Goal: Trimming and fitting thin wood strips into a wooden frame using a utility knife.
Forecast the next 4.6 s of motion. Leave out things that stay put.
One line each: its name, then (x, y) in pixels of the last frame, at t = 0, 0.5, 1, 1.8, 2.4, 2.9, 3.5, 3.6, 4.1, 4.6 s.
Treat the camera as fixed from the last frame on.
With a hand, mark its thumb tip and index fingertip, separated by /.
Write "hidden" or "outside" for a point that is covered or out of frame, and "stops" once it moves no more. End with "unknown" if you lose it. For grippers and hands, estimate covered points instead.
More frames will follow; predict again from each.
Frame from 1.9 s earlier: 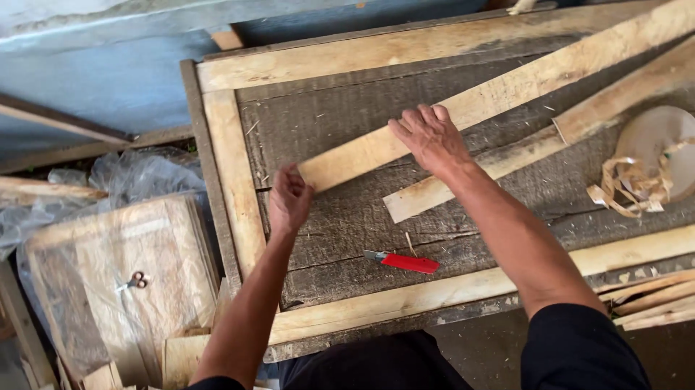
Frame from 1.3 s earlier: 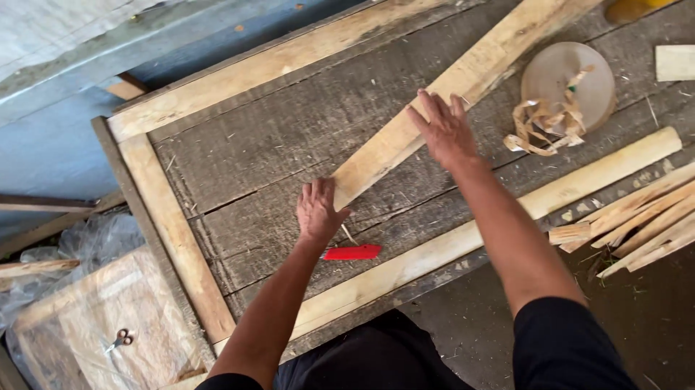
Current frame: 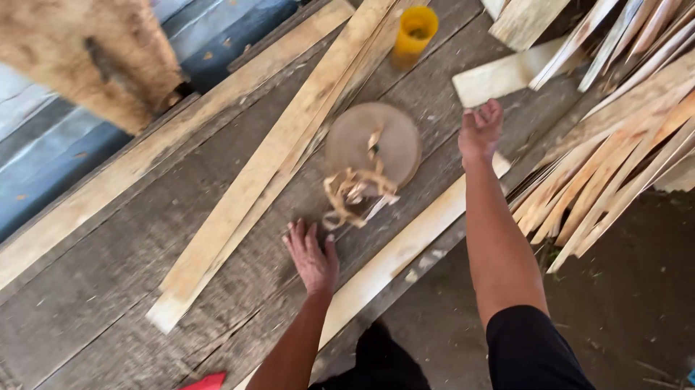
wide veneer strip with dark speckled stain: (532, 16) (532, 16) (534, 4) (477, 25) (305, 176) (300, 205) (254, 223) (240, 224) (182, 224) (157, 217)
bundle of pale veneer strips: hidden outside outside outside (257, 177) (251, 192) stops
left hand: (330, 232)/(313, 219) (354, 210)/(326, 201) (349, 207)/(320, 201) (360, 209)/(333, 198) (225, 317)/(224, 311) (178, 338)/(179, 333) (98, 383)/(93, 376) outside/(74, 388) (67, 367)/(60, 363) (63, 347)/(56, 334)
right hand: (468, 108)/(491, 95) outside outside outside (270, 239)/(274, 224) (271, 293)/(262, 265) (220, 309)/(152, 306) (169, 298)/(121, 323) (140, 320)/(61, 298) (116, 292)/(68, 275)

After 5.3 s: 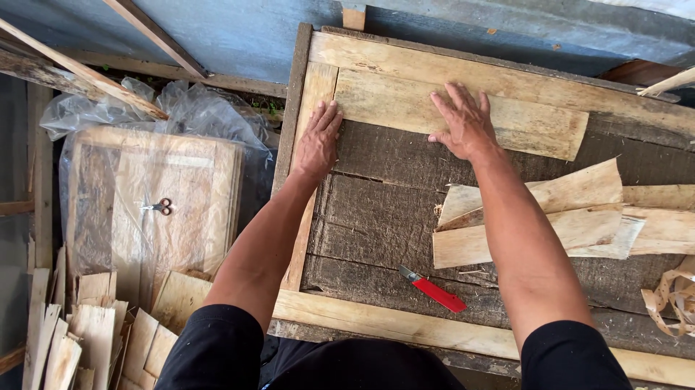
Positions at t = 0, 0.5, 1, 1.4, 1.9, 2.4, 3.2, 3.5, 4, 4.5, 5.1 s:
tan veneer strip with a knot: hidden hidden hidden hidden hidden hidden (496, 209) (550, 218) (541, 206) (435, 193) (417, 176)
left hand: (331, 133)/(340, 111) (335, 133)/(339, 114) (330, 136)/(339, 111) (335, 134)/(338, 109) (333, 131)/(339, 107) (339, 127)/(335, 104) (351, 126)/(342, 104) (433, 186)/(434, 182) (469, 231)/(472, 217) (347, 186)/(353, 174) (339, 153)/(339, 145)
right hand: (430, 143)/(434, 94) (427, 140)/(427, 101) (431, 136)/(426, 103) (430, 131)/(432, 100) (472, 140)/(511, 106) (472, 138)/(513, 103) (530, 219)/(532, 188) (569, 229)/(563, 232) (565, 210)/(561, 213) (438, 213)/(441, 194) (420, 206)/(423, 159)

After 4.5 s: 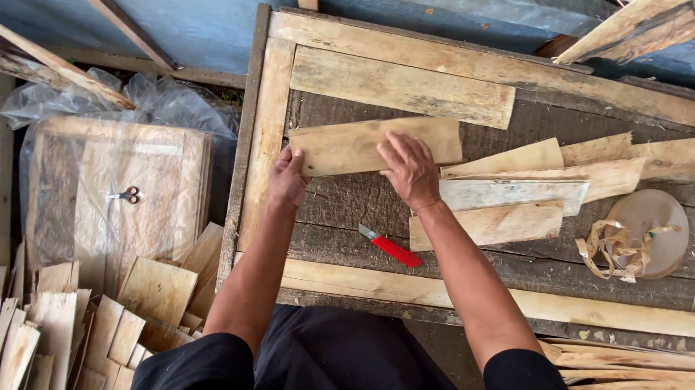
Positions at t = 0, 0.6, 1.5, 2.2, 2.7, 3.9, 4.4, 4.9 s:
tan veneer strip with a knot: (375, 146) (363, 137) (366, 125) (369, 122) stops
pinkish tan veneer strip: (491, 224) (491, 224) (491, 224) (491, 224) (491, 224) (491, 224) (497, 222) (508, 240)
left hand: (298, 148)/(304, 139) (291, 122)/(291, 116) (296, 145)/(294, 125) (297, 145)/(294, 125) (296, 144)/(295, 125) (297, 140)/(303, 118) (298, 138)/(302, 112) (396, 255)/(392, 225)
right hand: (381, 169)/(382, 150) (368, 167)/(367, 122) (368, 155)/(367, 112) (369, 151)/(366, 112) (369, 150)/(365, 113) (373, 150)/(369, 112) (471, 238)/(475, 193) (481, 235)/(483, 209)

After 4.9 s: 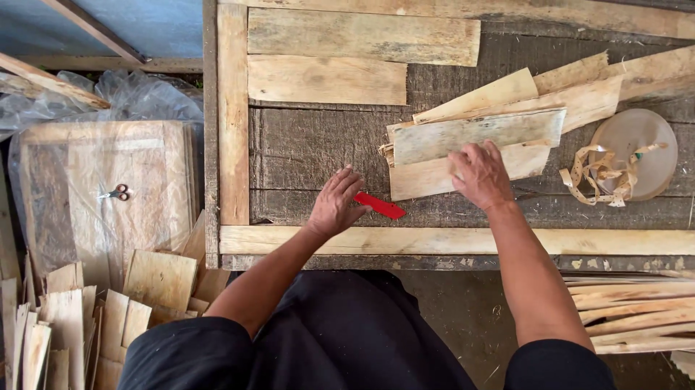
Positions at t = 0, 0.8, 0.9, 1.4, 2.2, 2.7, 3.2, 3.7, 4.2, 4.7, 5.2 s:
tan veneer strip with a knot: (327, 80) (327, 80) (327, 80) (327, 80) (327, 80) (327, 80) (327, 80) (327, 80) (327, 80) (338, 83) (505, 49)
pinkish tan veneer strip: (469, 171) (422, 173) (399, 169) (277, 155) (305, 132) (315, 132) (321, 124) (326, 121) (327, 129) (330, 128) (335, 83)
whitish gray mottled veneer strip: (478, 134) (478, 134) (478, 134) (484, 137) (511, 145) (532, 161) stops
bundle of pale veneer strips: (510, 103) (510, 103) (510, 103) (504, 103) (522, 111) (535, 124) stops
left hand: (370, 210)/(362, 181) (349, 174)/(343, 165) (322, 171)/(324, 170) (197, 171)/(196, 166) (231, 142)/(230, 137) (250, 133)/(246, 128) (256, 137)/(249, 130) (264, 142)/(246, 124) (255, 135)/(253, 132) (257, 135)/(257, 131) (257, 94)/(256, 89)
right hand: (456, 182)/(453, 155) (411, 153)/(408, 155) (389, 150)/(386, 152) (386, 167)/(392, 129) (384, 178)/(393, 126) (375, 167)/(382, 115) (386, 154)/(392, 106) (392, 150)/(413, 101) (389, 106)/(395, 82) (358, 111)/(350, 57) (451, 97)/(509, 75)

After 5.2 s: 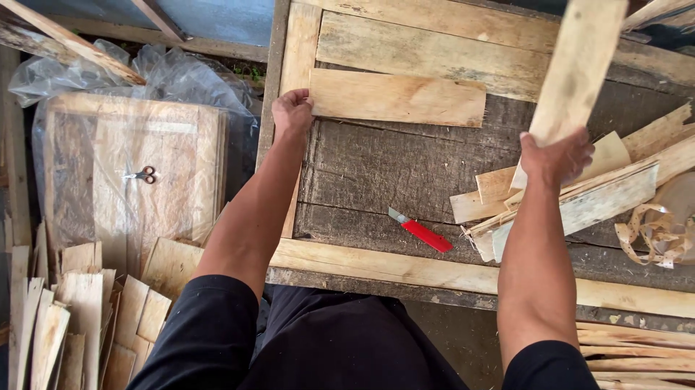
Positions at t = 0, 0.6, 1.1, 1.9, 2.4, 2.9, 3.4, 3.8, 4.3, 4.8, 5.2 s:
tan veneer strip with a knot: (573, 81) (577, 120) stops
left hand: (312, 98)/(311, 92) (307, 92)/(309, 88) (313, 108)/(317, 86) (315, 104)/(319, 82) (312, 101)/(314, 81) (327, 64)/(309, 39) (341, 34)/outside (335, 34)/outside (335, 34)/outside (334, 31)/outside (346, 35)/outside
right hand: (522, 135)/(595, 125) (480, 128)/(495, 113) (480, 125)/(490, 115) (479, 126)/(488, 116) (471, 131)/(488, 115) (515, 100)/(538, 90) (508, 92)/(551, 68) (513, 92)/(554, 68) (513, 92)/(555, 65) (514, 93)/(555, 67) (515, 94)/(568, 73)

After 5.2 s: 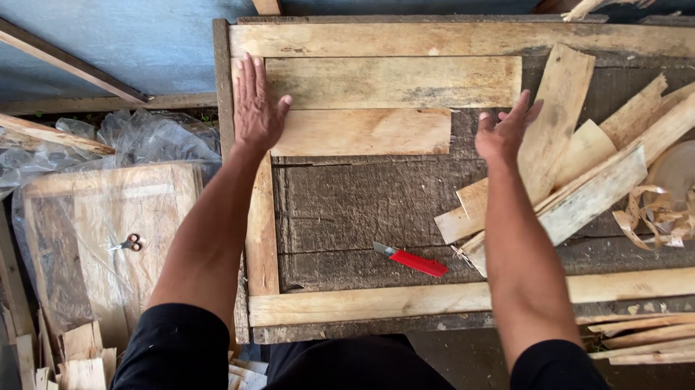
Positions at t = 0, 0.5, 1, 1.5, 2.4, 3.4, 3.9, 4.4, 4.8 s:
tan veneer strip with a knot: (552, 121) (552, 121) (556, 133) (653, 152) (605, 198) (593, 197) (582, 205) stops
whitish gray mottled veneer strip: (578, 206) (578, 206) (578, 206) (578, 206) (497, 238) (442, 212) (404, 216) (502, 186) (362, 188)
left hand: (292, 94)/(254, 56) (396, 276)/(393, 234) (411, 269)/(409, 264) (468, 251)/(461, 234) (483, 230)/(477, 227) (329, 198)/(326, 200) (283, 221)/(280, 224) (373, 261)/(374, 262) (275, 226)/(277, 220)
right hand: (478, 118)/(528, 87) (505, 209)/(570, 198) (512, 207)/(551, 186) (602, 244)/(600, 236) (534, 237)/(538, 232) (555, 221)/(583, 211) (471, 228)/(504, 219) (451, 270)/(432, 219) (370, 232)/(375, 170)

